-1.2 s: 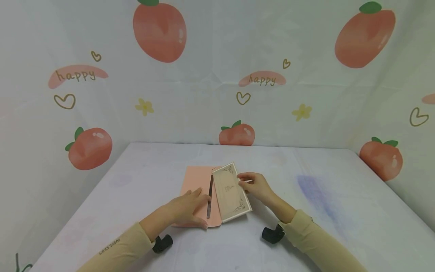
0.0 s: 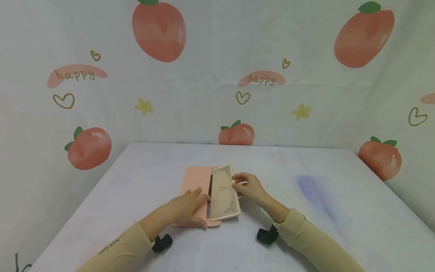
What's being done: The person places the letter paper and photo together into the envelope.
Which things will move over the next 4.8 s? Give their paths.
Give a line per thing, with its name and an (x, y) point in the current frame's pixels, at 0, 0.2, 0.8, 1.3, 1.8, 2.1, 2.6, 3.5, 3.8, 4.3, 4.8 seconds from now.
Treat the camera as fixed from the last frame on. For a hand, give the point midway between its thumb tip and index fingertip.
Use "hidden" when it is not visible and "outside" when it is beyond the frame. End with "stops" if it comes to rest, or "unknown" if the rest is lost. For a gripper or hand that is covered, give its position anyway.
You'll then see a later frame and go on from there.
folded beige letter paper with ornate border: (224, 192) (222, 192) (220, 193) (218, 193) (217, 193) (216, 194) stops
right hand: (230, 184) (229, 184) (227, 185) (224, 186) (223, 186) (222, 187) (220, 187) (219, 188) (218, 187) (216, 187) (215, 188)

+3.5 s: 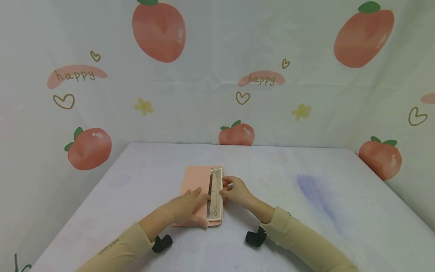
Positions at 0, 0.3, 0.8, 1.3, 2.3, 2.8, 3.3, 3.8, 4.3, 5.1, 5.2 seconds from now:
right hand: (219, 188) (218, 187) (216, 188) (214, 188) (211, 189) (210, 189) (208, 189) stops

